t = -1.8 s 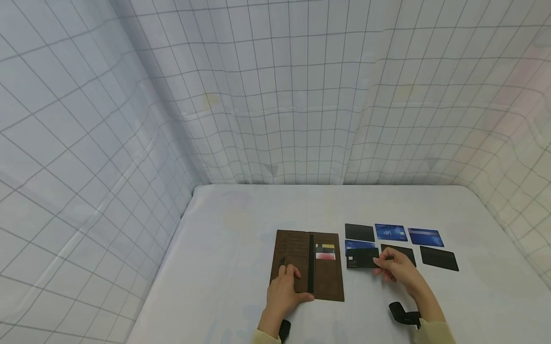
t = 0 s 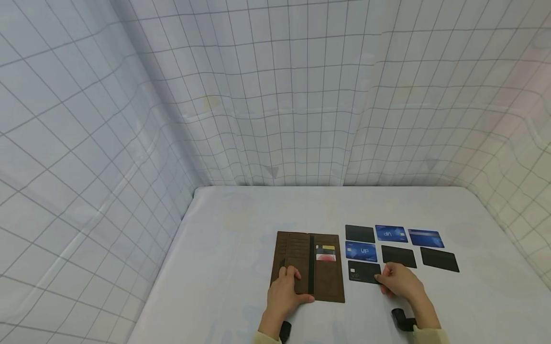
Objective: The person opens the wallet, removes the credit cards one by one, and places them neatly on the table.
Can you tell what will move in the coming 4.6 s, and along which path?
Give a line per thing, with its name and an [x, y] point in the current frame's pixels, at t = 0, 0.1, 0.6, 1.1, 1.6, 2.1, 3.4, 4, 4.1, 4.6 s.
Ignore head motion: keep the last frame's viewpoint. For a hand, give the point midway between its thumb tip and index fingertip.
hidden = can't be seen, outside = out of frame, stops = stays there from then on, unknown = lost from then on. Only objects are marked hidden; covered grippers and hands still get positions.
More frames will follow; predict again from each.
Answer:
right hand: [372, 279] [371, 279] [355, 268] [323, 248] [323, 248] stops

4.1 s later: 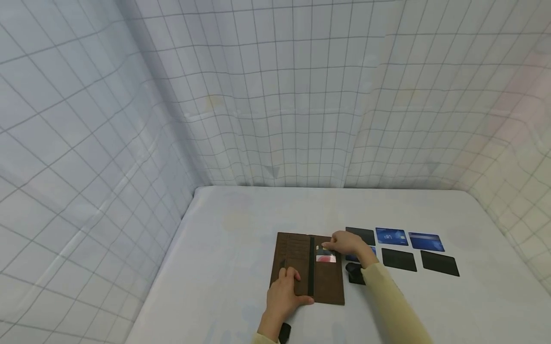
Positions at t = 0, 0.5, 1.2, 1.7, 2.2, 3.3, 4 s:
right hand: [321, 247] [320, 246] [320, 248] [319, 247] [319, 243] [320, 235] [323, 232]

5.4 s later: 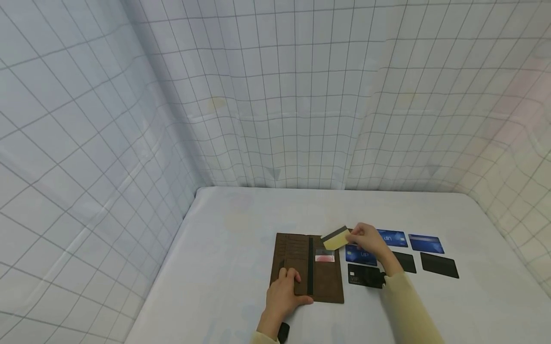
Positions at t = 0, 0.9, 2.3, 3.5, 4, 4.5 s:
gold card with black stripe: [337, 238] [341, 238] [370, 240] [401, 270] [406, 278] [405, 280]
right hand: [340, 237] [345, 237] [377, 242] [408, 275] [412, 281] [414, 285]

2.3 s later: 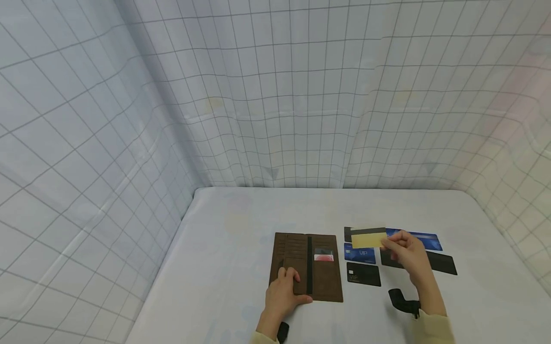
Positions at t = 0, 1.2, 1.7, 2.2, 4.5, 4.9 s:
gold card with black stripe: [368, 238] [399, 268] [404, 276] [404, 278] stops
right hand: [375, 240] [406, 272] [411, 279] [413, 283] [403, 278] [375, 259]

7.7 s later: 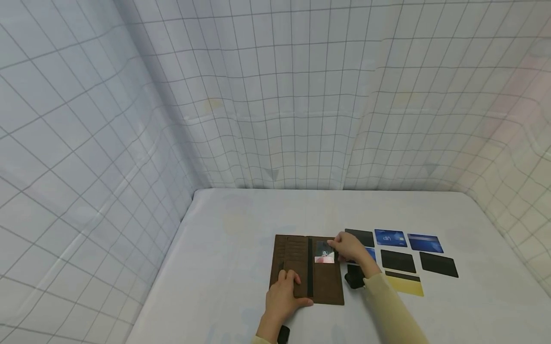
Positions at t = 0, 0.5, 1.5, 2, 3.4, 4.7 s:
dark gray VIP card: [325, 249] [325, 248] [326, 245] [331, 245] [337, 244] [341, 239]
right hand: [323, 244] [322, 243] [324, 236] [333, 240] [338, 241] [345, 237]

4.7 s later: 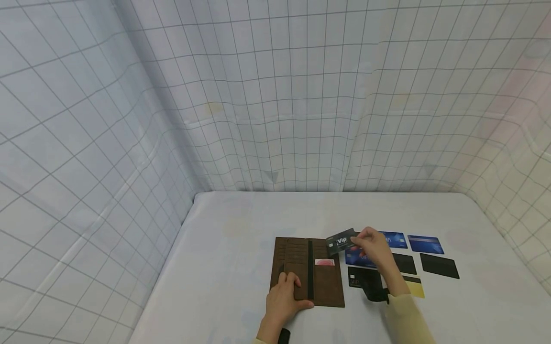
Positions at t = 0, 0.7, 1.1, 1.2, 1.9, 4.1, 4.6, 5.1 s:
dark gray VIP card: [342, 241] [362, 238] [394, 250] [406, 256] [440, 284] hidden [445, 296] [445, 296]
right hand: [345, 238] [369, 239] [401, 251] [414, 257] [449, 288] unknown

